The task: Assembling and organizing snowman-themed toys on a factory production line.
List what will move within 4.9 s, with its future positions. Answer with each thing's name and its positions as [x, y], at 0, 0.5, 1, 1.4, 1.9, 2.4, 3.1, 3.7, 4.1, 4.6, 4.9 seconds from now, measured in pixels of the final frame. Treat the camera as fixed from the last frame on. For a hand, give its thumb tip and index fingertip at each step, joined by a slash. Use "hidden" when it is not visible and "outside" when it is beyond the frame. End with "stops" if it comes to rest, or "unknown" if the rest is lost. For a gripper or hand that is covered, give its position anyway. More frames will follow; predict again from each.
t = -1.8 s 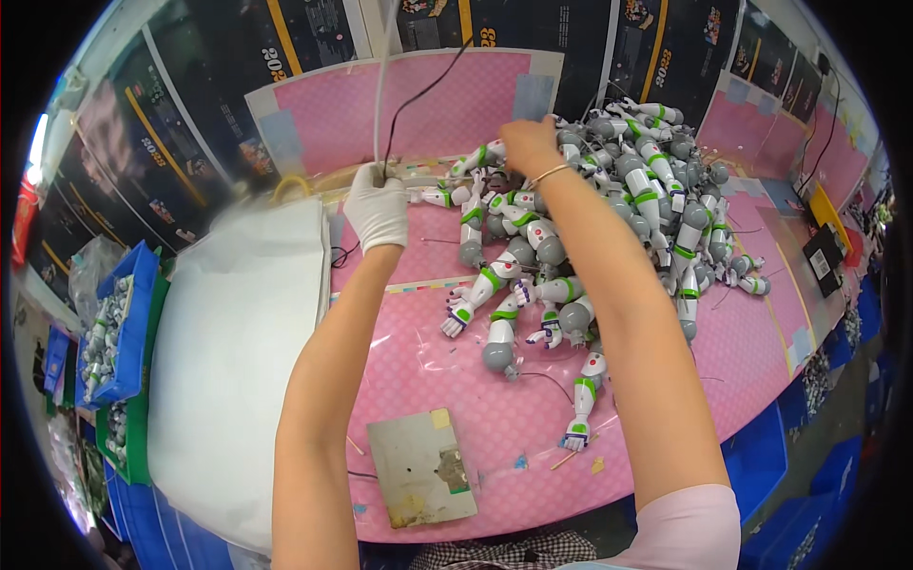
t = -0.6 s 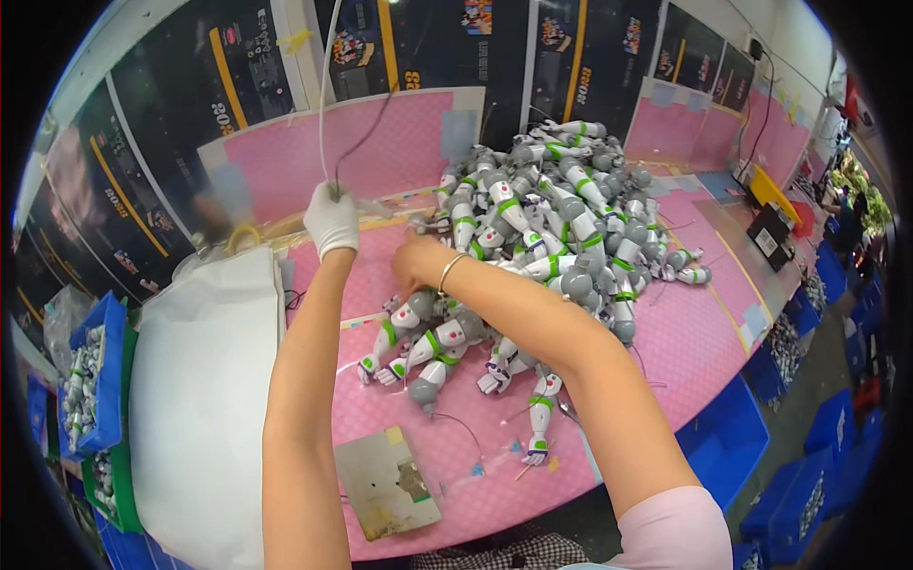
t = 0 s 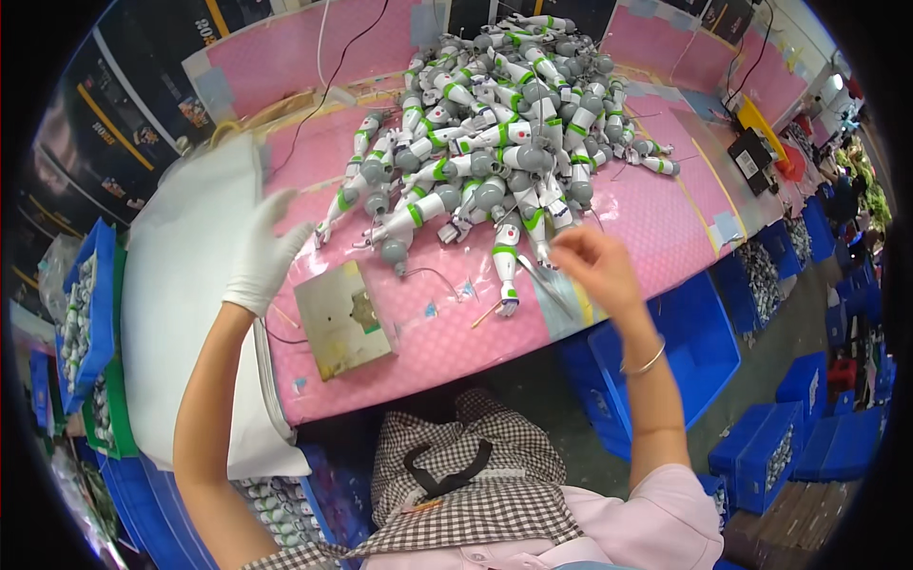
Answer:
white and green toy arm with grey shoulder: [531, 214] [531, 214] [529, 214] [408, 343] [418, 360] [192, 286] [228, 292] [232, 287] [226, 275] [248, 278] [382, 315]
white and green toy arm with grey shoulder: [505, 259] [469, 241] [476, 234] stops
thin wooden stick: [486, 313] [486, 313] [486, 313] [486, 313] [442, 291] [208, 220] [183, 151] [185, 151] [186, 167] [514, 276] [472, 355]
left hand: [305, 224]/[291, 187] [439, 210]/[436, 185] [503, 319]/[502, 311] [425, 353]/[425, 335] [404, 382]/[411, 369] [169, 287]/[183, 277] [194, 288]/[202, 287] [194, 286]/[202, 282] [179, 291]/[197, 274] [200, 281]/[216, 268] [360, 316]/[361, 294]
right hand: [546, 253]/[549, 242] [483, 254]/[495, 230] [544, 245]/[551, 216] [483, 296]/[489, 293] [462, 281]/[466, 275] [251, 195]/[250, 189] [193, 140]/[196, 137] [194, 142]/[200, 137] [211, 152]/[216, 151] [545, 259]/[528, 251] [496, 331]/[487, 319]

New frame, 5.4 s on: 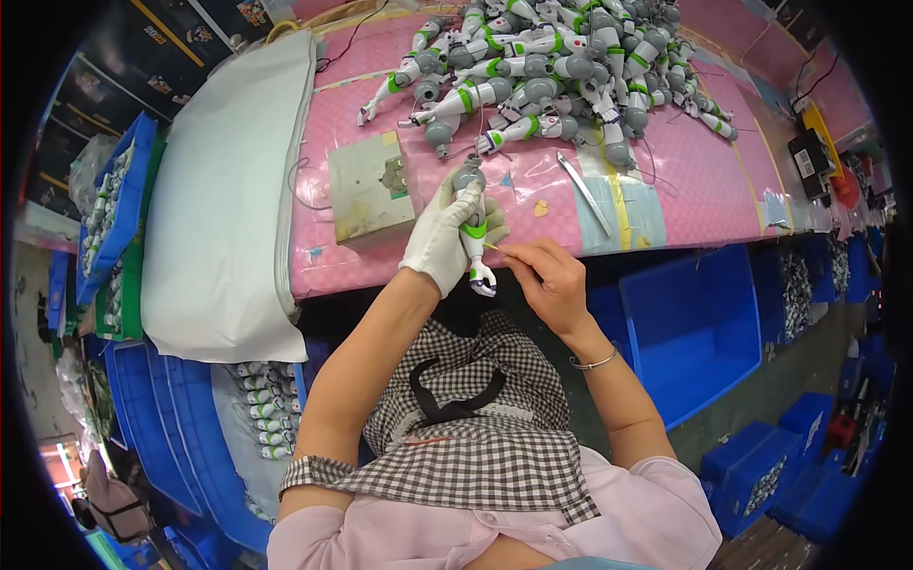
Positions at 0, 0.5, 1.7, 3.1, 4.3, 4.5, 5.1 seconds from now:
white and green toy arm with grey shoulder: [474, 225] [476, 224] [475, 225] [475, 224] [430, 303] [434, 327] [384, 260]
thin wooden stick: [495, 248] [490, 240] [490, 243] [489, 245] [482, 183] hidden hidden
left hand: [474, 189]/[472, 172] [477, 192]/[475, 171] [478, 188]/[476, 170] [479, 186]/[478, 171] [423, 276]/[435, 259] [435, 295]/[455, 290] [396, 259]/[389, 245]
right hand: [509, 262]/[509, 249] [508, 245]/[501, 237] [505, 246]/[503, 237] [509, 245]/[508, 239] [502, 168]/[485, 162] [484, 174]/[470, 174] [434, 170]/[426, 178]

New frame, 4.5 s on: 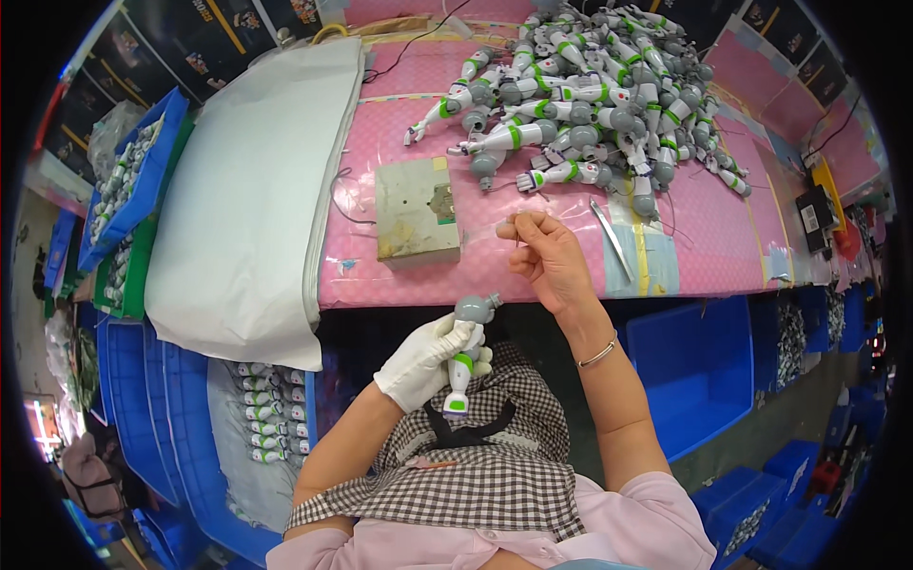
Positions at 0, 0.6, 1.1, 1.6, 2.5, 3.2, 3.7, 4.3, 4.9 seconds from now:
white and green toy arm with grey shoulder: [464, 353] [422, 284] [419, 272] [408, 294] hidden hidden hidden hidden hidden
white and green toy arm with grey shoulder: [509, 137] [509, 137] [509, 137] [509, 137] [509, 137] [479, 207] [437, 203] [426, 278] [426, 298]
left hand: [471, 323]/[485, 320] [437, 285]/[428, 269] [414, 238]/[432, 242] [418, 271]/[425, 270] [262, 457]/[259, 466] [430, 186]/[462, 184] [377, 187]/[392, 151] [383, 234]/[443, 234] [442, 277]/[445, 275]
right hand: [529, 214]/[514, 211] [482, 203]/[472, 210] [468, 207]/[472, 205] [483, 190]/[482, 181] [599, 117]/[602, 102] [469, 219]/[461, 183] [523, 255]/[480, 210] [489, 190]/[471, 183] [472, 207]/[470, 210]

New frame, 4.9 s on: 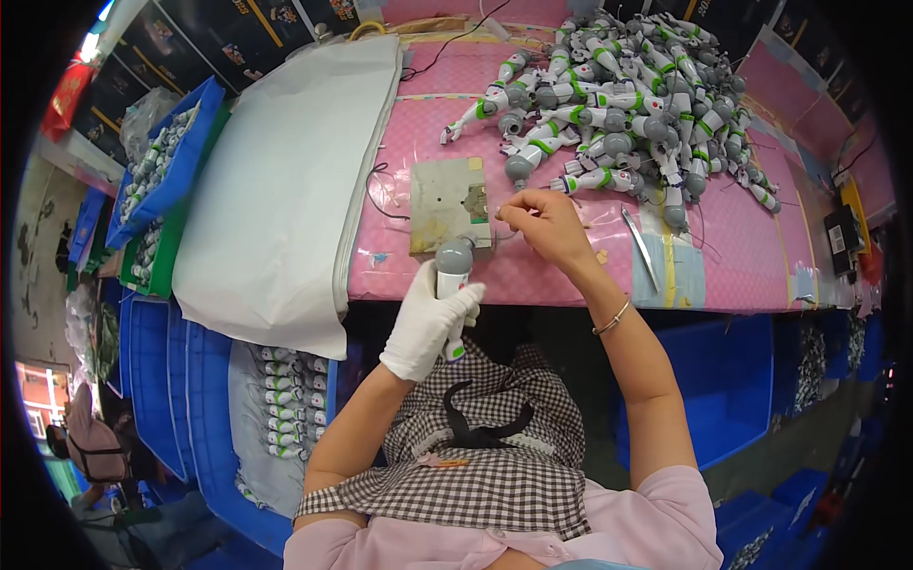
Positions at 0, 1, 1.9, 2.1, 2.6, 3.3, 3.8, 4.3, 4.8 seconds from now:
white and green toy arm with grey shoulder: [454, 295] [445, 266] [495, 325] [497, 325] [499, 326] [492, 318] [248, 376] [297, 476] hidden
thin wooden stick: hidden hidden [516, 291] [506, 285] [505, 283] [539, 207] hidden hidden hidden
left hand: [470, 275]/[473, 274] [451, 239]/[463, 239] [513, 303]/[513, 300] [516, 301]/[513, 301] [518, 301]/[514, 304] [511, 307]/[501, 305] [242, 368]/[242, 368] [283, 464]/[289, 470] [263, 349]/[268, 338]
right hand: [503, 208]/[502, 210] [491, 205]/[500, 218] [542, 283]/[542, 274] [520, 293]/[517, 282] [522, 292]/[517, 282] [549, 213]/[544, 207] [574, 150]/[555, 129] [588, 109]/[591, 92] [528, 165]/[525, 125]

